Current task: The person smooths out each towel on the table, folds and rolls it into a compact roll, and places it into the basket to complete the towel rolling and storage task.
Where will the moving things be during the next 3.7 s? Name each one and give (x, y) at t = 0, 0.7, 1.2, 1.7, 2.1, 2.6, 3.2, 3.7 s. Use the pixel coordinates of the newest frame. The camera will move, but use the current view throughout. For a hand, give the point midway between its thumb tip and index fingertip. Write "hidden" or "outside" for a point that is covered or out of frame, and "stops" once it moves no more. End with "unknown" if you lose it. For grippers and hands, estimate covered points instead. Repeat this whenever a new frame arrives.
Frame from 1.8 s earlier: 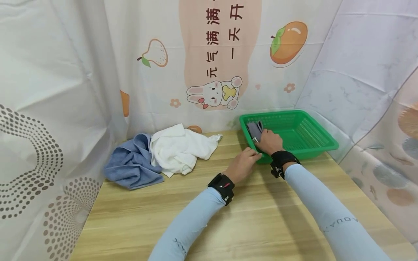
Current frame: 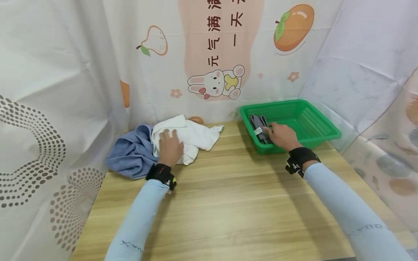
white towel: (185, 138) (206, 161) (206, 168) (213, 161) (216, 147) (213, 156) (196, 162) (184, 165)
left hand: (184, 137) (195, 157) (194, 164) (195, 154) (185, 145) (191, 134) (156, 111) (102, 127)
right hand: (272, 127) (220, 147) (220, 157) (221, 133) (244, 106) (224, 108) (219, 155) (272, 154)

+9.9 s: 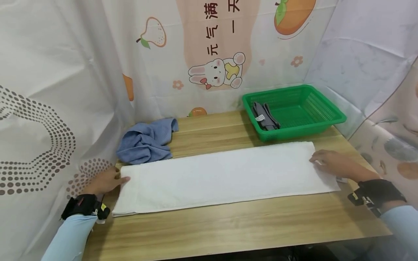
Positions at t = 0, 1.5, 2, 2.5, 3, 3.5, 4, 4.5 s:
white towel: (223, 178) (235, 172) (233, 173) (230, 170) (226, 184) (224, 183) (216, 181) (219, 168)
left hand: (126, 178) (192, 165) (198, 165) (184, 175) (184, 179) (181, 181) (183, 187) (216, 193)
right hand: (320, 164) (194, 163) (227, 140) (253, 128) (266, 151) (262, 148) (234, 156) (209, 144)

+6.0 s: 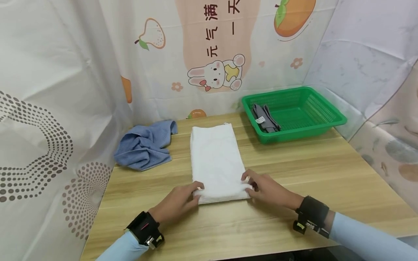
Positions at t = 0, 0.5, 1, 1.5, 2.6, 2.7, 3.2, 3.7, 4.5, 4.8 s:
left hand: (205, 196) (207, 198) (207, 193) (206, 186) (205, 184) (205, 184) (206, 184) (205, 185) (203, 176) (202, 177)
right hand: (248, 188) (247, 194) (248, 188) (245, 180) (245, 179) (244, 179) (245, 177) (244, 182) (241, 172) (241, 173)

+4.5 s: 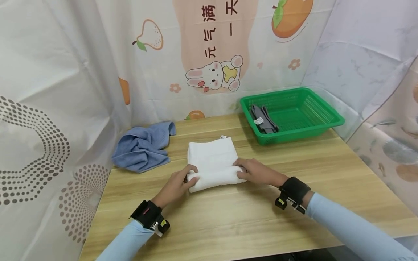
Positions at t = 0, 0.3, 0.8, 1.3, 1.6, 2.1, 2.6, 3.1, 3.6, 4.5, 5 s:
left hand: (202, 178) (201, 178) (202, 178) (202, 176) (202, 174) (202, 173) (202, 178) (202, 173) (208, 182) (206, 179) (211, 175)
right hand: (240, 173) (240, 174) (239, 175) (239, 175) (236, 172) (232, 173) (230, 172) (229, 167) (231, 176) (229, 174) (227, 174)

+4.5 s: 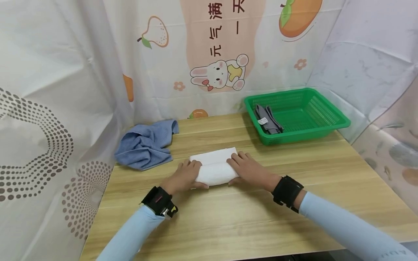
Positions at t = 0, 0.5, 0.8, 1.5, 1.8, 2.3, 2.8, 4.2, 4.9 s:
left hand: (209, 179) (214, 175) (215, 175) (217, 175) (217, 175) (220, 172) (219, 170) (213, 167) (209, 168)
right hand: (232, 174) (231, 174) (231, 174) (228, 175) (228, 176) (229, 173) (224, 170) (226, 169) (228, 167)

